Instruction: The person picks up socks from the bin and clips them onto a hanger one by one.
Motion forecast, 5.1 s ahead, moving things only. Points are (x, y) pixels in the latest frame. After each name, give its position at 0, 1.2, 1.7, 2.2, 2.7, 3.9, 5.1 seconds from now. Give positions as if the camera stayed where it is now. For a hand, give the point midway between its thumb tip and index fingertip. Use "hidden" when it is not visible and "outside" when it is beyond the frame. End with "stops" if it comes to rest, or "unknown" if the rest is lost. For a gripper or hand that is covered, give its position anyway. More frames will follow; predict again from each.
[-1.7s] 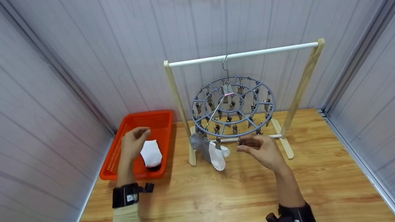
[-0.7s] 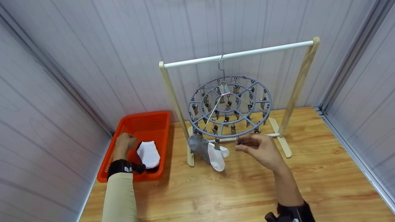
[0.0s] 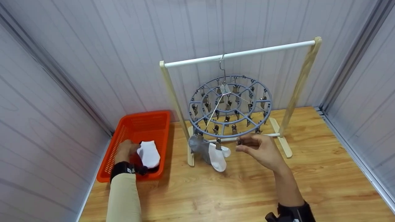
white sock: (149, 154) (150, 153) (150, 154) (150, 153) (151, 151) (149, 143) (155, 138)
left hand: (137, 147) (140, 146) (140, 147) (145, 143) (143, 138) (139, 126) (146, 123)

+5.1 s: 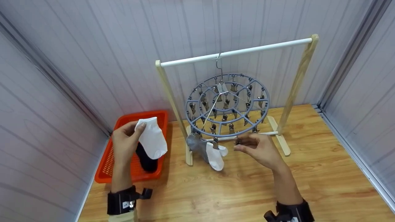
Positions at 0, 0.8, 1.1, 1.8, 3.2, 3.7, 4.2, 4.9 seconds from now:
white sock: (152, 138) (182, 157) (189, 161) (209, 167) (217, 167) (219, 169) (219, 170) (216, 169)
left hand: (143, 122) (174, 142) (184, 149) (202, 153) (211, 153) (215, 153) (216, 154) (213, 152)
right hand: (234, 143) (233, 143) (233, 143) (231, 144) (230, 143) (229, 141) (227, 143) (223, 147)

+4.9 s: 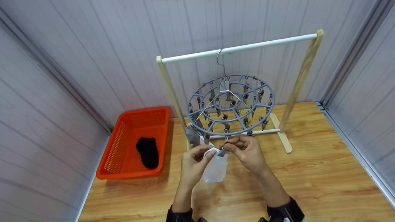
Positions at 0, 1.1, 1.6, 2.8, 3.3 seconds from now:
white sock: (216, 166) (214, 167) (214, 168) (204, 165) (200, 165)
left hand: (213, 149) (213, 149) (212, 149) (200, 147) (195, 146)
right hand: (223, 144) (220, 146) (220, 144) (243, 137) (244, 136)

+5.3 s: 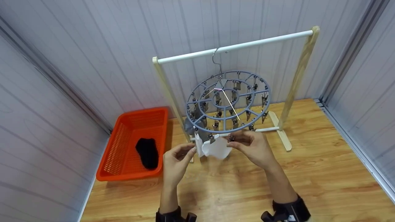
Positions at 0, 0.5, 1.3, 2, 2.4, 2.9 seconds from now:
left hand: (193, 146) (191, 147) (184, 145) (164, 134) (160, 127) unknown

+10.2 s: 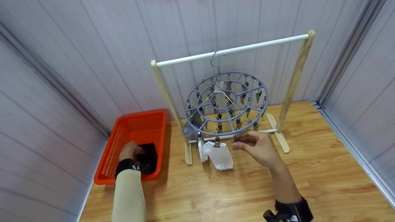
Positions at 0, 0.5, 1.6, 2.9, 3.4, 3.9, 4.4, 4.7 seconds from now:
black sock: (147, 156) (148, 157) (144, 149) (174, 148) (199, 157) (206, 160) (213, 160) (215, 159)
left hand: (141, 151) (138, 152) (135, 133) (164, 134) (186, 143) (194, 146) (202, 146) (205, 146)

